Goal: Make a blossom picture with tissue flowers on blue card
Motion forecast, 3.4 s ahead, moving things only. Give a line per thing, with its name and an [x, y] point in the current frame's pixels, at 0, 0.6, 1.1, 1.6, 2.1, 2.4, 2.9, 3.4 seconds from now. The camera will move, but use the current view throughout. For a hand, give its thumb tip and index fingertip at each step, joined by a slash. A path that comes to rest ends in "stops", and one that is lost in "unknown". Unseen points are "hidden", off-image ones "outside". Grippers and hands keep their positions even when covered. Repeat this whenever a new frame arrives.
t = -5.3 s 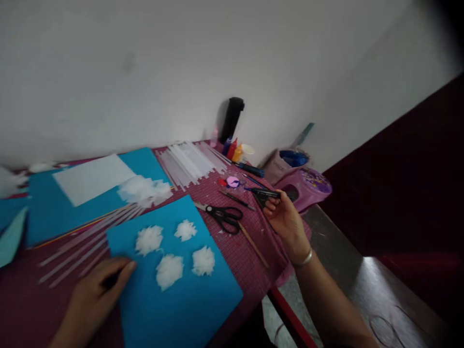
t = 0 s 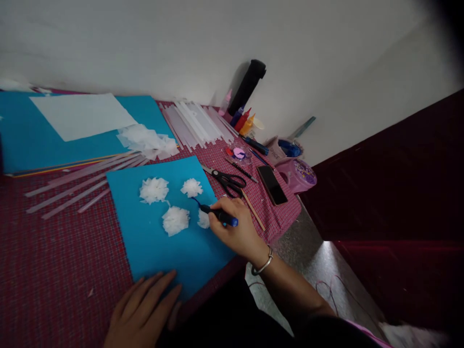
black marker pen with blue end: [218, 214] [218, 224] [223, 246] [236, 267] [227, 262] [228, 246] [226, 247] [223, 289]
left hand: [164, 310]/[181, 290] [161, 315]/[183, 290] [163, 314]/[182, 290] [162, 315]/[179, 290] [161, 312]/[180, 286] [154, 324]/[181, 289] unknown
right hand: [211, 215]/[210, 214] [208, 224]/[209, 225] [213, 245]/[213, 244] [227, 266]/[225, 265] [218, 262]/[212, 256] [216, 247]/[211, 241] [214, 246]/[210, 241] [210, 286]/[205, 281]

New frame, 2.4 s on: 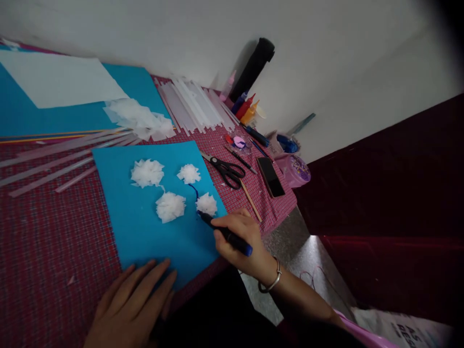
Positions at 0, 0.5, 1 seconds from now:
black marker pen with blue end: [226, 234] [224, 235] [219, 277]
right hand: [213, 235]/[208, 228] [211, 234]/[207, 229] [206, 275]/[201, 270]

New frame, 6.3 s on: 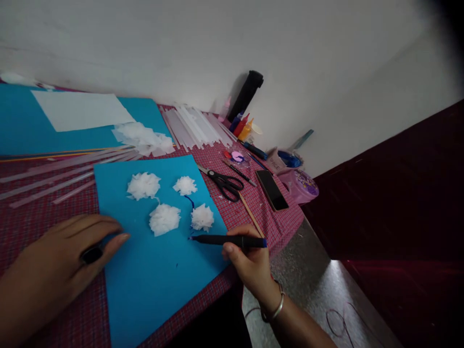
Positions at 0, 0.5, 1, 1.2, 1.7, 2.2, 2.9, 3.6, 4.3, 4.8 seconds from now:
black marker pen with blue end: [229, 240] [228, 239] [226, 254] [224, 264] [206, 304] [218, 290] [217, 299] [211, 326] outside [200, 332]
right hand: [223, 244]/[227, 237] [219, 243]/[224, 237] [217, 258]/[220, 251] [214, 269]/[219, 261] [195, 314]/[202, 302] [217, 305]/[207, 296] [219, 315]/[206, 299] [217, 339]/[200, 326] outside/[185, 341] outside/[181, 342]

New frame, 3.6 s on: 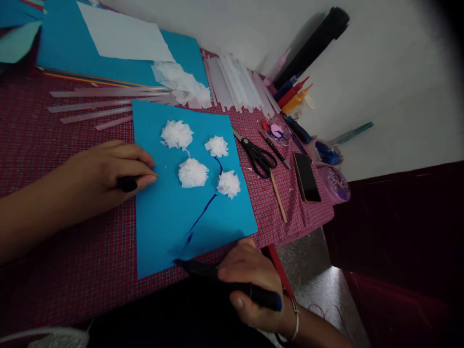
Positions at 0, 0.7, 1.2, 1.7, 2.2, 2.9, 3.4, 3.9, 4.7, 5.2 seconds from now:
black marker pen with blue end: [229, 282] [211, 295] [216, 283] [239, 267] [216, 299] [216, 285] [232, 301] [211, 286] [202, 286] [195, 309]
black marker cap: [127, 184] [127, 184] [125, 185] [126, 184] [127, 183] [130, 182] [129, 181] [135, 178] [134, 180] [131, 180]
right hand: [234, 296]/[218, 278] [213, 308]/[202, 285] [205, 305]/[198, 285] [232, 284]/[227, 261] [219, 309]/[210, 288] [221, 293]/[207, 297] outside/[218, 317] [219, 301]/[202, 301] [208, 329]/[187, 330] [215, 329]/[191, 334]

